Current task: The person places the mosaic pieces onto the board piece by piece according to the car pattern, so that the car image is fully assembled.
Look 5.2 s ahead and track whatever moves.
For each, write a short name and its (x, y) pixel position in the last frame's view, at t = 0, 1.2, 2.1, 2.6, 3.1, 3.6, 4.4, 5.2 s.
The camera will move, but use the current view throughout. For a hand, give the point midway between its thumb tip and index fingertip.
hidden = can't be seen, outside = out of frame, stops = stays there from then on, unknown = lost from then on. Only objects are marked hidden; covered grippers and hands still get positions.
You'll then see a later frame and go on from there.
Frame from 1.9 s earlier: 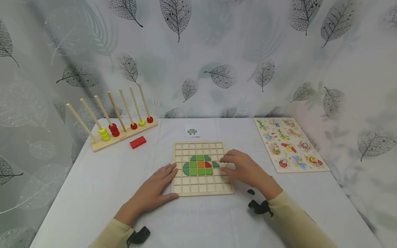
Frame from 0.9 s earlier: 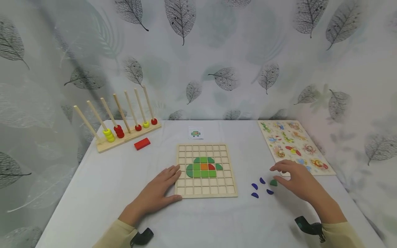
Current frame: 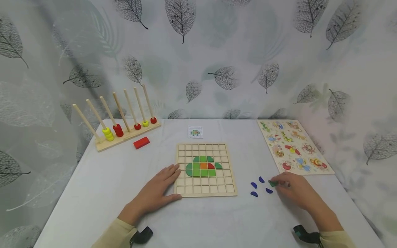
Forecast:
green quarter-circle tile: (273, 183) (271, 180) (272, 183) (271, 181) (261, 173) (246, 169) (228, 170) (219, 173)
right hand: (276, 186) (271, 182) (272, 185) (271, 183) (262, 175) (247, 171) (229, 172) (222, 175)

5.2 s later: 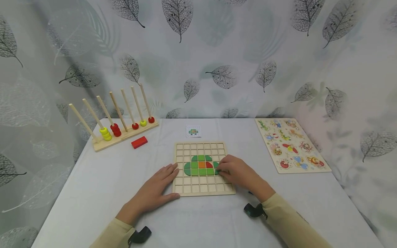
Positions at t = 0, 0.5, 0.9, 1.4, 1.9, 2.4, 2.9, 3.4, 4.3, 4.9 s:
blue semicircle tile: (252, 183) (252, 183) (252, 183) (252, 183) (252, 183) (251, 182) (250, 182) (247, 175) (222, 171) (208, 175)
right hand: (220, 174) (220, 174) (225, 170) (244, 165) (255, 174) (253, 185) (252, 184) (249, 178) (223, 174) (209, 178)

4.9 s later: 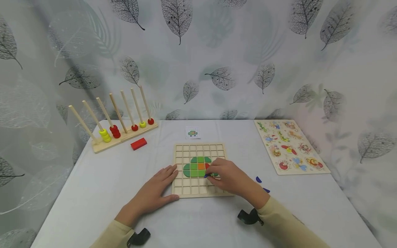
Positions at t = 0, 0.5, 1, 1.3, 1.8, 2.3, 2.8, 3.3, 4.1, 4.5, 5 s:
blue semicircle tile: (207, 176) (197, 178) stops
blue semicircle tile: (258, 180) (258, 180) (258, 180) (258, 180) (258, 180) (258, 180) (258, 180) (258, 180) (258, 178) (254, 173) (240, 169)
right hand: (208, 179) (198, 182) (195, 182) (195, 182) (199, 179) (223, 172) (253, 169) (261, 177) (260, 181) (255, 176) (241, 172)

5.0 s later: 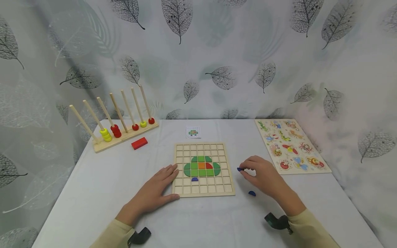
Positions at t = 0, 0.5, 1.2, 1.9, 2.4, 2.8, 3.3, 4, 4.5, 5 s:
blue semicircle tile: (240, 169) (222, 169) (203, 177) (195, 182) stops
right hand: (242, 172) (224, 173) (204, 181) (196, 185) (196, 184) (203, 179) (234, 171) (253, 186) (252, 196) (250, 192)

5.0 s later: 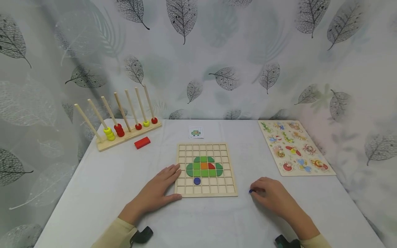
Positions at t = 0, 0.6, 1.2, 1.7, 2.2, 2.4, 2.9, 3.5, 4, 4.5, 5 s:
blue semicircle tile: (251, 191) (238, 178) (222, 175) (214, 179) stops
right hand: (253, 193) (240, 181) (224, 179) (215, 182) (213, 182) (214, 182) (220, 179) (241, 176) (262, 179) (270, 190) (270, 194)

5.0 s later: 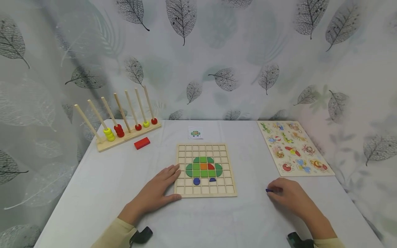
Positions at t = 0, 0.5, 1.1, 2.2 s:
blue semicircle tile: (269, 190) (265, 184) (244, 175) (212, 182)
right hand: (269, 194) (265, 187) (245, 179) (214, 186)

